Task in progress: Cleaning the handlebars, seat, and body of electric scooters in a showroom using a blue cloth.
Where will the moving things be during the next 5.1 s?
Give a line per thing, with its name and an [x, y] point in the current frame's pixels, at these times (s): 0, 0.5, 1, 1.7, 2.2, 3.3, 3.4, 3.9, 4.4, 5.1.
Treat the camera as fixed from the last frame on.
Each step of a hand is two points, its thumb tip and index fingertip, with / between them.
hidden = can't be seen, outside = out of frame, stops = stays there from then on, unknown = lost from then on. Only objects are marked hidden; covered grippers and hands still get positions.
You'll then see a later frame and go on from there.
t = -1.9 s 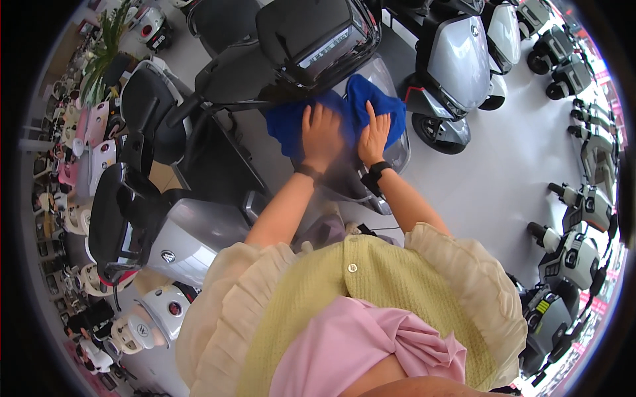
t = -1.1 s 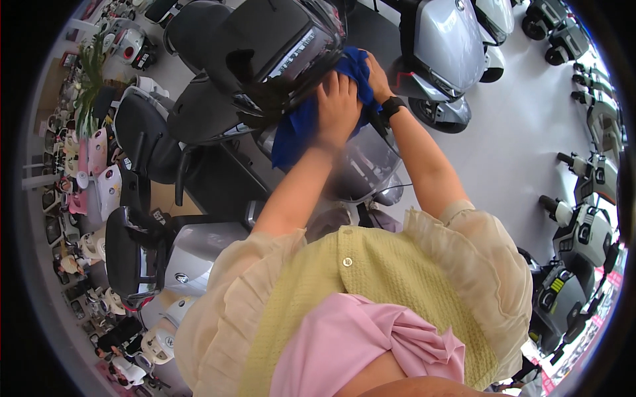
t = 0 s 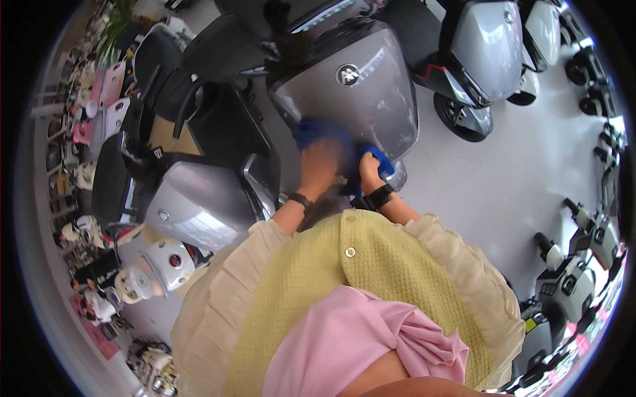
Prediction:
blue cleaning cloth: [340, 149] [329, 104] [336, 125] [229, 59] [221, 66] [275, 15] [275, 14] [266, 21] [252, 38] [228, 42]
left hand: [336, 162]/[334, 140] [298, 107]/[289, 96] [321, 135]/[332, 126] [246, 7]/outside [220, 32]/[221, 16] outside outside/[248, 0] [246, 12]/[244, 13] [214, 34]/[207, 32] [197, 57]/[194, 62]
right hand: [364, 146]/[363, 149] [315, 119]/[318, 97] [333, 142]/[322, 136] [281, 41]/[262, 26] [280, 86]/[282, 77] outside outside outside [255, 42]/[235, 20] [206, 59]/[190, 38]

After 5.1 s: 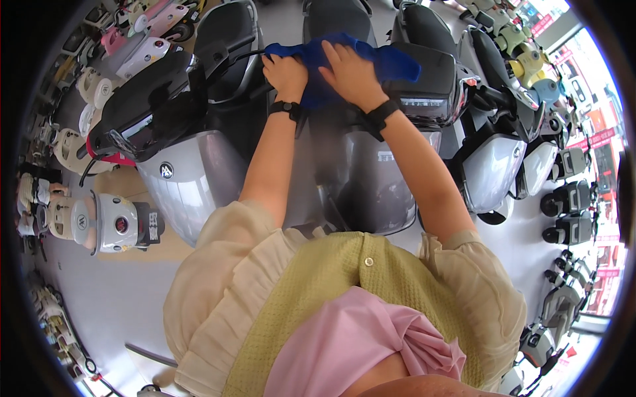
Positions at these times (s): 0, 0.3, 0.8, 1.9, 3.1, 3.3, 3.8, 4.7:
blue cleaning cloth: [336, 67] [352, 82] [405, 79] [404, 81] [365, 69] [368, 80] [403, 90] [405, 89]
left hand: [296, 57]/[288, 58] [303, 69]/[303, 59] [422, 63]/[415, 50] [452, 76]/[450, 68] [319, 45]/[316, 48] [323, 71]/[317, 50] [406, 81]/[397, 51] [447, 116]/[453, 100]
right hand: [322, 67]/[327, 42] [351, 101]/[356, 73] [445, 68]/[455, 55] [439, 101]/[454, 92] [356, 64]/[360, 50] [358, 96]/[359, 72] [426, 89]/[443, 69] [410, 134]/[421, 128]

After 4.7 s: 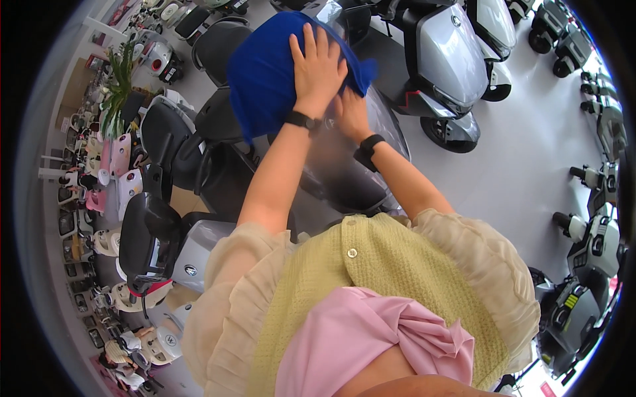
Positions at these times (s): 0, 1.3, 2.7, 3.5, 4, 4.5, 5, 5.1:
blue cleaning cloth: [290, 71] [346, 119] [332, 153] [307, 152] [272, 87] [284, 101] [328, 144] [334, 153]
left hand: [341, 58]/[332, 40] [351, 109]/[342, 115] [312, 157]/[307, 147] [319, 159]/[299, 141] [263, 68]/[230, 56] [285, 92]/[256, 76] [330, 127]/[307, 117] [340, 134]/[317, 125]
right hand: [334, 98]/[340, 84] [369, 87]/[366, 87] [328, 143]/[351, 116] [332, 130]/[335, 108] [270, 52]/[265, 25] [306, 87]/[305, 57] [363, 168]/[351, 152] [377, 173]/[365, 159]

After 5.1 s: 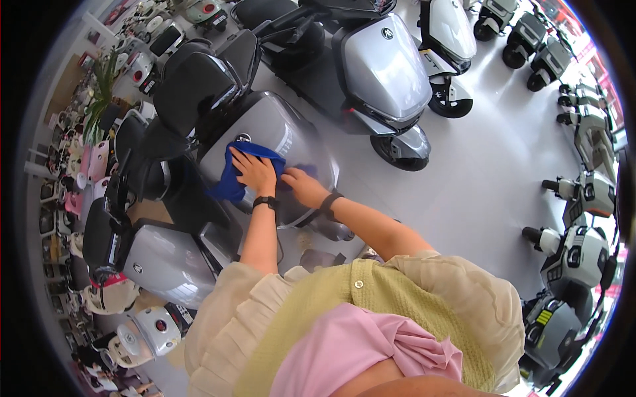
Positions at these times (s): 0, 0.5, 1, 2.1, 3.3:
blue cleaning cloth: [253, 171] [264, 182] [344, 86] [377, 46] outside
left hand: [261, 153]/[240, 145] [256, 159]/[235, 156] [309, 66]/[276, 69] [359, 31]/[349, 34] outside
right hand: [295, 189]/[282, 176] [298, 192]/[299, 189] [385, 62]/[387, 59] [377, 33]/[374, 21] outside

